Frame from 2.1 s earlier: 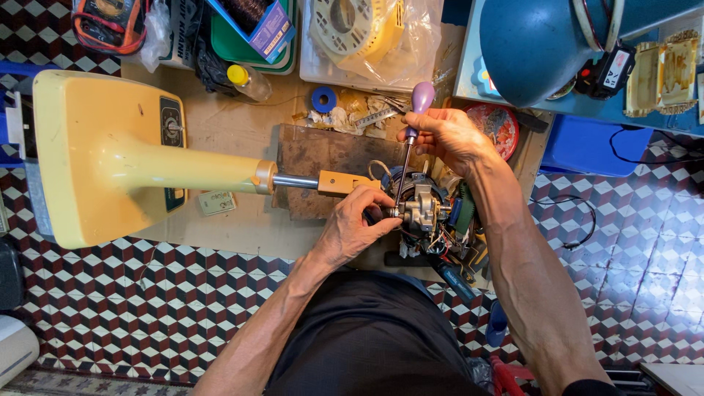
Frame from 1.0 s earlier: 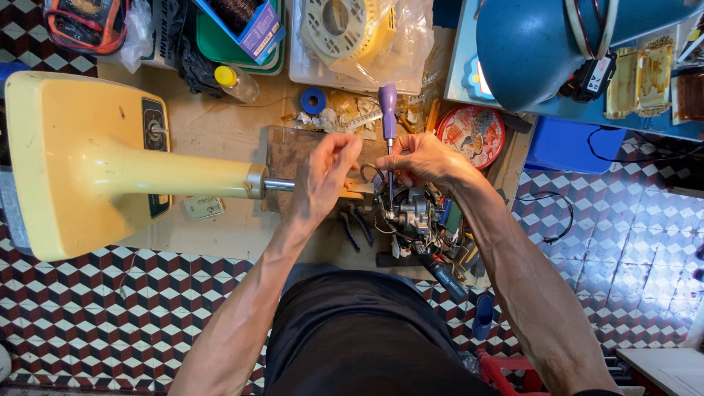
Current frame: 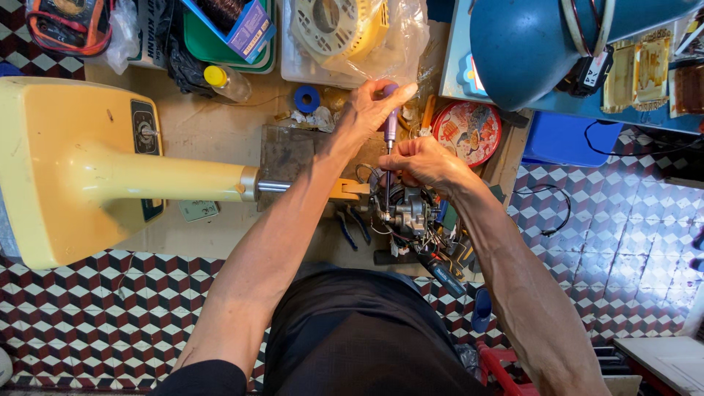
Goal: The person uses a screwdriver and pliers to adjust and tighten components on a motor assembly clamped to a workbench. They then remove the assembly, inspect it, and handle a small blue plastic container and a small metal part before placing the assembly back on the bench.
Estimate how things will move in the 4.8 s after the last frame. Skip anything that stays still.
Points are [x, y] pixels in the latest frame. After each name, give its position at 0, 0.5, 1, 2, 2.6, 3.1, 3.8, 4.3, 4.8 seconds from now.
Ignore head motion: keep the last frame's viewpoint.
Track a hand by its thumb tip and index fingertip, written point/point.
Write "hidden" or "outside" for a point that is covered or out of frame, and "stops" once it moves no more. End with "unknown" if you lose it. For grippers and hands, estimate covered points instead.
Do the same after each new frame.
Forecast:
purple-handled screwdriver: [391, 133] [387, 135] [387, 137] [377, 148] [373, 152] [376, 157] [375, 158] [380, 160] [374, 161]
left hand: [407, 93]/[393, 88] [401, 94]/[391, 96] [402, 88]/[392, 83] [380, 92]/[383, 98] [371, 92]/[383, 98] [374, 98]/[383, 101] [375, 98]/[385, 111] [383, 97]/[387, 106] [375, 94]/[374, 111]
right hand: [379, 161]/[390, 171] [374, 163]/[391, 174] [373, 165]/[390, 177] [374, 259]/[368, 250] [389, 243]/[378, 242] stops

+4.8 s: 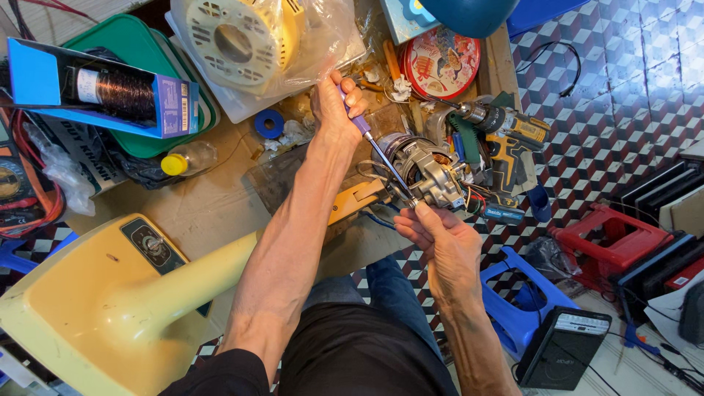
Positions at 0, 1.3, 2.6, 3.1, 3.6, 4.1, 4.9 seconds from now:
purple-handled screwdriver: [363, 128] [364, 133] [349, 119] [279, 148] [302, 257] [327, 229] [373, 196]
clear bottle with green cap: hidden hidden hidden outside outside outside [527, 266]
left hand: [325, 60]/[335, 78] [333, 69]/[336, 87] [305, 65]/[312, 77] [244, 173]/[262, 173] [311, 280]/[319, 271] [331, 239]/[320, 242] [334, 204]/[331, 200]
right hand: [424, 207]/[414, 208] [426, 209]/[417, 211] [434, 207]/[417, 205] [610, 46]/[566, 51] outside unknown

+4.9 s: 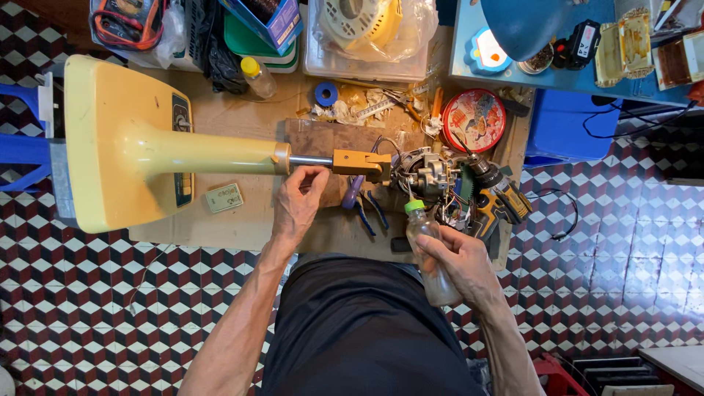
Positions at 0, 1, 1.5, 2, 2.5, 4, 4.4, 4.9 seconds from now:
clear bottle with green cap: [431, 255] [427, 262] [426, 261] [428, 263] [427, 264] outside [538, 13] hidden
left hand: [324, 174]/[324, 173] [320, 174]/[319, 175] [320, 174]/[319, 175] [320, 174]/[319, 175] [319, 174]/[318, 174] [306, 205]/[303, 201] [351, 184]/[347, 175] [356, 200]/[355, 192]
right hand: [424, 240]/[419, 232] [421, 249]/[417, 244] [419, 247]/[415, 247] [421, 249]/[416, 247] [420, 249]/[415, 248] [601, 6]/outside [484, 181]/[497, 165] [446, 214]/[475, 194]

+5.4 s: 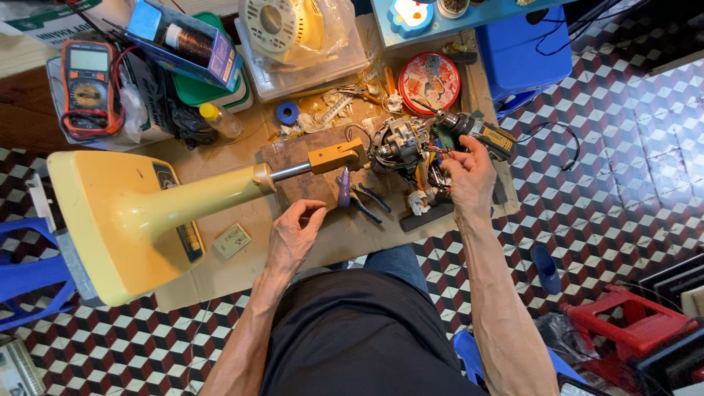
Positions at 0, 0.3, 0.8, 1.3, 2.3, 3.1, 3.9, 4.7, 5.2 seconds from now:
small black and metal switch part: hidden hidden [406, 180] [413, 186] [432, 182] [401, 184] [400, 180] [392, 180] [405, 178]
left hand: [321, 211]/[320, 207] [310, 226]/[310, 220] [330, 226]/[330, 219] [338, 234]/[340, 228] [336, 233]/[337, 228] [353, 222]/[352, 217] [403, 192]/[393, 175] [402, 190]/[383, 170] [412, 190]/[395, 171]
right hand: [448, 160]/[461, 138] [446, 179]/[449, 167] [396, 189]/[412, 171] [410, 197]/[416, 187] [433, 193]/[434, 183] [410, 193]/[406, 180] [409, 184]/[392, 176] [459, 150]/[450, 143] [421, 207]/[414, 203]

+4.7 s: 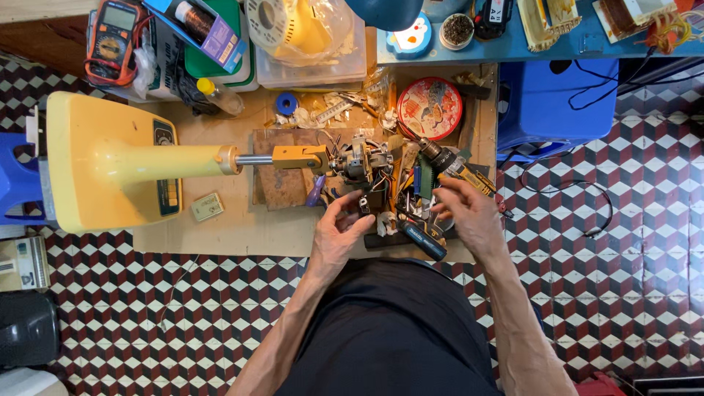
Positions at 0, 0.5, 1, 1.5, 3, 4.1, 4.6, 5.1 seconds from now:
blue-handled pliers: [333, 198] [333, 198] [337, 204] [415, 283] [409, 213] [414, 205] stops
small black and metal switch part: [364, 205] [379, 206] [412, 206] [404, 227] [389, 201] [399, 201] stops
left hand: [369, 218]/[360, 192] [382, 220]/[373, 195] [397, 210]/[402, 203] [394, 226]/[404, 217] [377, 201]/[387, 195] [384, 195]/[393, 192] [392, 197]/[400, 193] [394, 195]/[398, 191]
right hand: [442, 194]/[440, 183] [395, 239]/[392, 231] [338, 213]/[341, 214] [419, 288]/[415, 287] [424, 230]/[414, 208] [436, 224]/[436, 223] [438, 223]/[436, 221] [439, 218]/[440, 210]

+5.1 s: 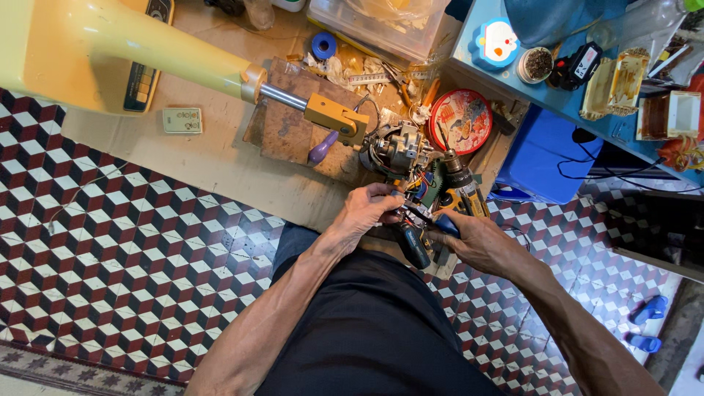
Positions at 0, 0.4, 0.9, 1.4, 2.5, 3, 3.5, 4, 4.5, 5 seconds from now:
blue-handled pliers: [433, 220] [433, 222] [431, 219] [431, 185] hidden hidden hidden hidden hidden hidden
yellow fan stand with motor: [181, 57] [181, 57] [181, 57] [181, 57] [181, 57] [181, 57] [198, 84] [163, 76] [150, 70] [69, 44]
small beige rectangular box: [183, 120] [183, 120] [183, 120] [183, 120] [192, 126] [282, 150] [296, 149] stops
small black and metal switch part: [399, 205] [400, 207] [398, 205] [377, 199] hidden hidden hidden hidden hidden hidden
left hand: [398, 199]/[399, 194] [396, 195]/[400, 195] [396, 195]/[397, 191] [370, 188]/[376, 188] [201, 147]/[200, 120] [287, 164]/[279, 148] [247, 148]/[250, 128] [251, 124]/[254, 108] [245, 131]/[245, 106] [144, 106]/[163, 61]
right hand: [432, 237]/[431, 228] [434, 238]/[426, 224] [432, 238]/[429, 224] [424, 196]/[434, 196] [366, 150]/[346, 152] [359, 176]/[345, 171] [361, 159]/[343, 160] [375, 164]/[362, 148] [387, 174]/[367, 160] [337, 107]/[320, 93]

